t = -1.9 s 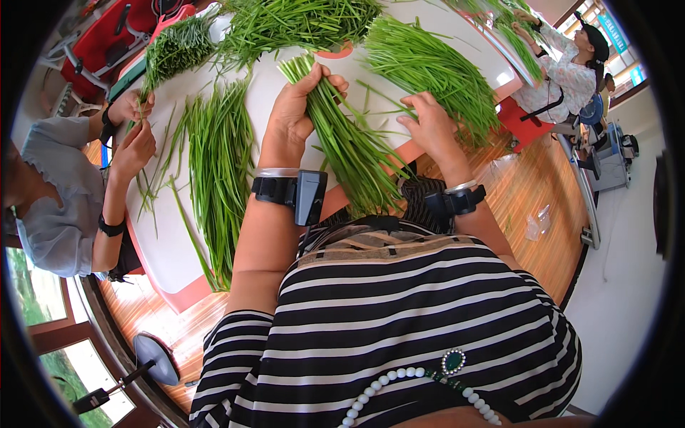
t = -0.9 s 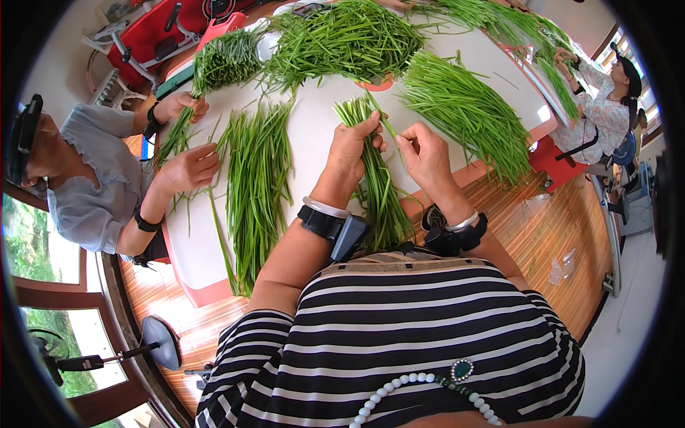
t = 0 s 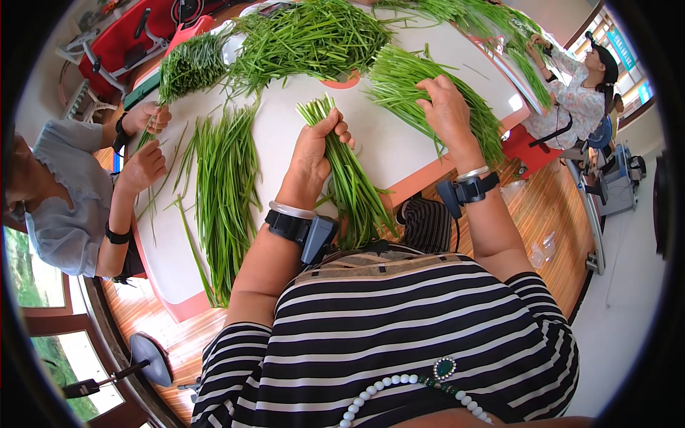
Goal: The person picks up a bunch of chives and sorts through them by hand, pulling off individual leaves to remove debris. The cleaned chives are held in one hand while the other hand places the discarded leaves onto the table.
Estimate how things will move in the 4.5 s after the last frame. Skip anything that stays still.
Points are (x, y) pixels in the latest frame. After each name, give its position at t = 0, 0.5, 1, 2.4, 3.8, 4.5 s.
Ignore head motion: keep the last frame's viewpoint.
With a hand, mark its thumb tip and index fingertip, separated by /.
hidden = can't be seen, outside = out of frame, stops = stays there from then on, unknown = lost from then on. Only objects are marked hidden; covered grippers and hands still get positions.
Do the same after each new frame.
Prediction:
left hand: (333, 104)/(339, 114) (342, 107)/(347, 115) (344, 109)/(350, 112) (325, 104)/(332, 112) (353, 112)/(358, 106) (343, 109)/(348, 114)
right hand: (423, 96)/(423, 85) (421, 84)/(426, 80) (367, 104)/(373, 103) (417, 101)/(419, 98) (361, 124)/(363, 121) (416, 94)/(416, 89)

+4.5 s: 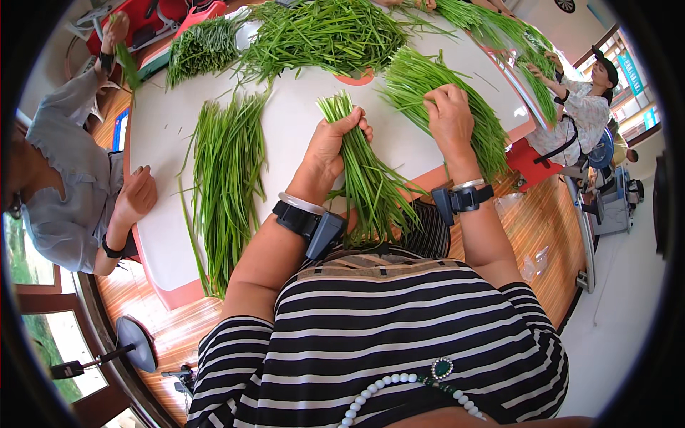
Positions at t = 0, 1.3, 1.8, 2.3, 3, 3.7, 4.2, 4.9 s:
single chive stalk: hidden hidden hidden (394, 136) (380, 137) hidden hidden hidden
left hand: (356, 105)/(361, 110) (370, 113)/(373, 109) (364, 109)/(368, 117) (365, 110)/(370, 106) (364, 112)/(364, 114) (368, 114)/(372, 114) stops
right hand: (429, 98)/(430, 93) (377, 131)/(378, 131) (432, 98)/(429, 96) (390, 113)/(388, 117) (377, 135)/(380, 134) (379, 133)/(384, 130) (436, 99)/(443, 102) (386, 143)/(389, 148)

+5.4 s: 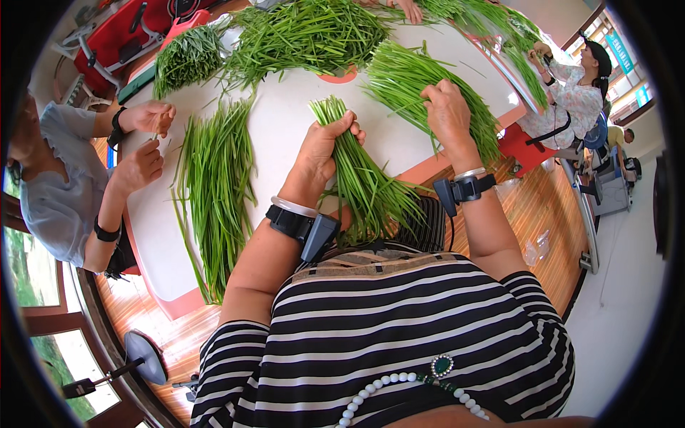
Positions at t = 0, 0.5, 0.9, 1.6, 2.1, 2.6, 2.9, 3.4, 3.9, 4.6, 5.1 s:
bunch of green chives: (355, 169) (356, 168) (356, 168) (355, 168) (352, 166) (354, 167) (353, 166) (353, 167) (345, 159) (351, 163) (352, 163)
thin withered chive leaf: hidden (413, 112) (397, 137) (383, 137) hidden hidden hidden hidden hidden hidden hidden
single chive stalk: hidden hidden hidden hidden hidden (394, 114) (393, 117) (372, 143) hidden hidden hidden
left hand: (348, 109)/(353, 116) (349, 108)/(354, 116) (353, 108)/(360, 111) (351, 108)/(357, 112) (346, 104)/(353, 110) (347, 106)/(354, 113) (346, 107)/(354, 110) (340, 104)/(349, 107) (321, 96)/(329, 100) (338, 101)/(345, 104) (338, 102)/(347, 106)
right hand: (427, 96)/(427, 93) (415, 92)/(412, 97) (395, 116)/(392, 114) (398, 144)/(398, 148) (459, 156)/(460, 160) (404, 123)/(410, 121) (400, 120)/(406, 120) (392, 144)/(389, 141) (401, 130)/(402, 126) (392, 116)/(396, 113) (386, 103)/(393, 101)

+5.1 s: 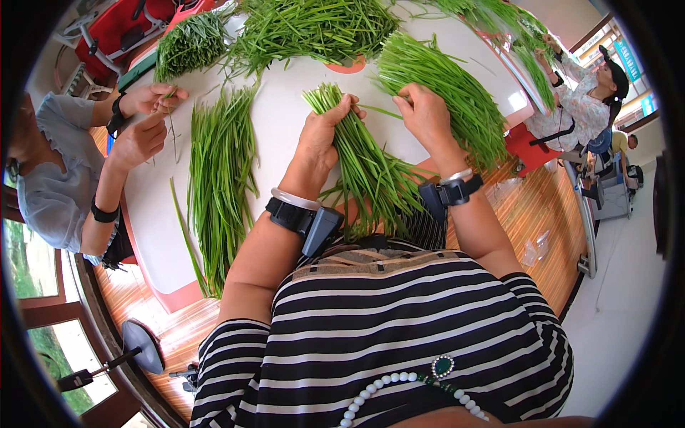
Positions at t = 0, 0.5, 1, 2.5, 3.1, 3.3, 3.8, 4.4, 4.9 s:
single chive stalk: (385, 112) (388, 134) hidden hidden hidden hidden hidden hidden hidden
single chive stalk: hidden hidden hidden hidden (412, 127) (394, 125) (377, 133) hidden hidden
right hand: (395, 97)/(402, 94) (406, 86)/(410, 83) (401, 95)/(406, 93) (397, 114)/(402, 114) (406, 111)/(412, 113) (396, 130)/(403, 130) (382, 139)/(391, 138) (398, 124)/(400, 120) (436, 63)/(437, 54)

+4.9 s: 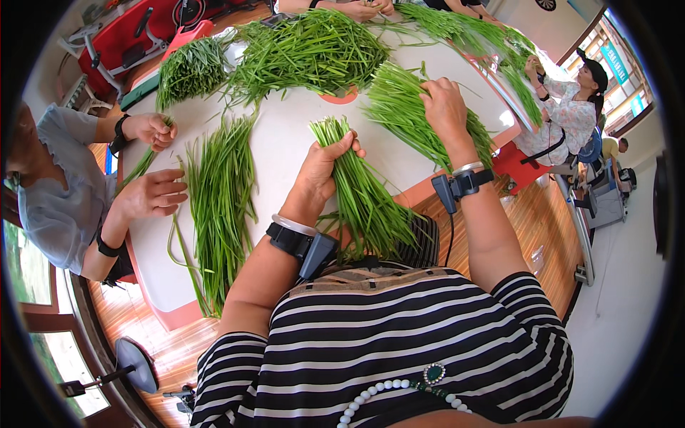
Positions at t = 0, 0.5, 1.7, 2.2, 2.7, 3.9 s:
left hand: (351, 129)/(354, 133) (346, 127)/(352, 126) (356, 133)/(360, 129) (351, 128)/(365, 132) (321, 120)/(326, 126) (340, 125)/(346, 134)
right hand: (424, 91)/(425, 83) (399, 110)/(400, 112) (372, 148)/(376, 154) (367, 151)/(368, 152) (367, 166)/(372, 168) (437, 94)/(437, 90)

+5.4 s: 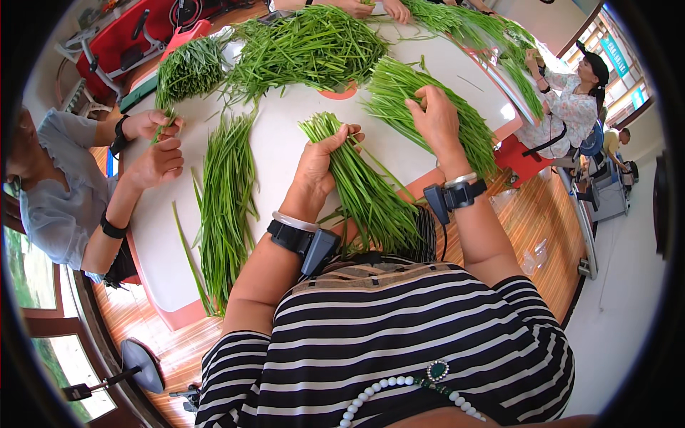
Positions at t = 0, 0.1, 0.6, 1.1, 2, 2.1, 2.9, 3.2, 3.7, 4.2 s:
bunch of green chives: (355, 181) (357, 181) (357, 181) (358, 180) (358, 179) (358, 180) (356, 179) (356, 178) (327, 171) (342, 185)
single chive stalk: hidden hidden hidden hidden hidden hidden (378, 103) (361, 133) hidden hidden
left hand: (345, 120)/(353, 124) (344, 121)/(352, 122) (348, 127)/(353, 127) (348, 125)/(353, 129) (348, 125)/(353, 128) (348, 125)/(353, 128) (347, 123)/(352, 122) (345, 123)/(349, 124) (307, 109)/(316, 114) (341, 124)/(348, 127)
right hand: (410, 97)/(420, 99) (408, 101)/(418, 104) (364, 133)/(367, 136) (407, 102)/(410, 94) (406, 102)/(408, 97) (407, 102)/(409, 97) (386, 105)/(383, 100) (368, 132)/(365, 126) (413, 139)/(409, 132) (406, 139)/(410, 137)

